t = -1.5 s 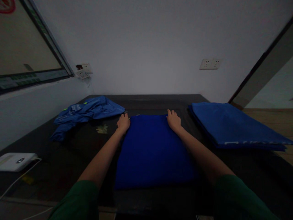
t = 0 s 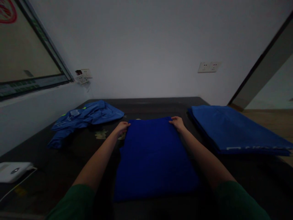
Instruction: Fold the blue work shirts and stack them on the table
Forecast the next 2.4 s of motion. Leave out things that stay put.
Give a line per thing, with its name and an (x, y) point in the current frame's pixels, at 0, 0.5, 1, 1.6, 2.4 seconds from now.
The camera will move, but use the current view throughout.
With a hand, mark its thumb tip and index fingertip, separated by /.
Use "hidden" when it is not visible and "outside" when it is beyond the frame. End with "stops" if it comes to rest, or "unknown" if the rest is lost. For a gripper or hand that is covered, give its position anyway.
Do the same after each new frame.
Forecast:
left hand: (132, 124)/(129, 126) (130, 123)/(129, 119) (140, 131)/(141, 124) (138, 157)/(139, 145) (143, 183)/(148, 162)
right hand: (168, 122)/(169, 119) (169, 123)/(168, 117) (162, 128)/(161, 122) (170, 152)/(166, 142) (173, 173)/(165, 161)

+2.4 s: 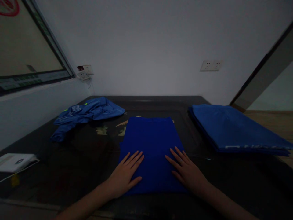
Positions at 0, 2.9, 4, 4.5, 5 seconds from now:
folded dark blue work shirt: (152, 149) (244, 123) (203, 111) stops
light blue work shirt with neon stripe: (87, 112) (87, 112) (92, 113) (95, 113) (113, 121)
left hand: (141, 177)/(147, 157) (208, 118)/(199, 110) (76, 129)/(70, 123) (89, 123)/(87, 120) (130, 140)/(131, 137)
right hand: (172, 169)/(164, 157) (275, 123)/(270, 118) unknown

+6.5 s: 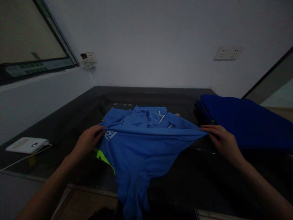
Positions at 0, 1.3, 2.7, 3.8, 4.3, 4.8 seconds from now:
light blue work shirt with neon stripe: (144, 142) (130, 150) (132, 154) (162, 153) (168, 150) (167, 148)
left hand: (106, 132)/(108, 130) (94, 122)/(95, 118) (98, 136)/(95, 137) (129, 132)/(139, 122) (139, 125)/(144, 124) unknown
right hand: (208, 133)/(199, 130) (172, 188)/(159, 180) (193, 200)/(178, 202) (227, 153)/(217, 152) (172, 175)/(166, 177) (208, 155)/(198, 151)

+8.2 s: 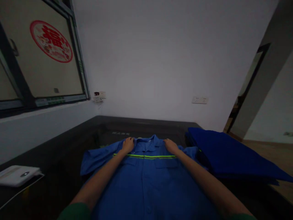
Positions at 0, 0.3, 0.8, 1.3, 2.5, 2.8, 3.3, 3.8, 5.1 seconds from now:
left hand: (134, 141)/(136, 137) (133, 140)/(134, 138) (137, 139)/(136, 142) (134, 136)/(135, 133) (136, 134)/(135, 134) (136, 133)/(136, 134) (137, 133)/(136, 135) (133, 132)/(138, 131) (136, 135)/(135, 136)
right hand: (164, 143)/(164, 141) (165, 149)/(163, 145) (156, 137)/(158, 138) (159, 139)/(158, 139) (158, 136)/(157, 135) (157, 136)/(157, 136) (155, 136)/(156, 135) (157, 134)/(154, 134) (154, 140)/(155, 135)

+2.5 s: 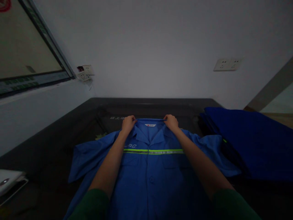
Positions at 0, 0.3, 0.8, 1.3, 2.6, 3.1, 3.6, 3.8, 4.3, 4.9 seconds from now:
left hand: (136, 121)/(136, 122) (136, 120)/(136, 122) (137, 121)/(137, 122) (132, 120)/(138, 118) (137, 121)/(136, 122) (137, 123)/(136, 119) (141, 126)/(139, 120) (130, 121)/(131, 120) (128, 123)/(128, 126) (139, 125)/(139, 119)
right hand: (165, 122)/(164, 120) (164, 122)/(163, 122) (161, 123)/(162, 121) (164, 122)/(159, 122) (160, 127)/(160, 120) (160, 127)/(161, 120) (158, 127)/(158, 122) (153, 121)/(153, 118) (143, 120)/(144, 119) (154, 117)/(155, 117)

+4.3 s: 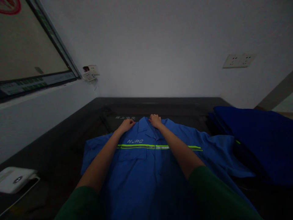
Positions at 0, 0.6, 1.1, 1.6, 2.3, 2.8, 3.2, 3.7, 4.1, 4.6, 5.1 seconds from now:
light blue work shirt with neon stripe: (156, 171) (156, 174) (156, 174) (156, 174) (156, 174) (157, 160) (157, 162) (152, 165) (152, 165) (154, 167) (155, 168)
left hand: (135, 123)/(135, 125) (145, 124)/(146, 119) (148, 125)/(146, 119) (123, 126)/(125, 123) (138, 123)/(136, 124) (139, 116)/(138, 117) unknown
right hand: (149, 120)/(150, 119) (161, 116)/(162, 117) (166, 118)/(166, 118) (166, 124)/(163, 120) (179, 124)/(181, 125) (178, 117)/(179, 116) (164, 114)/(164, 113) (145, 117)/(142, 115) (144, 117)/(142, 115) (144, 119)/(142, 115) (196, 120)/(194, 116)

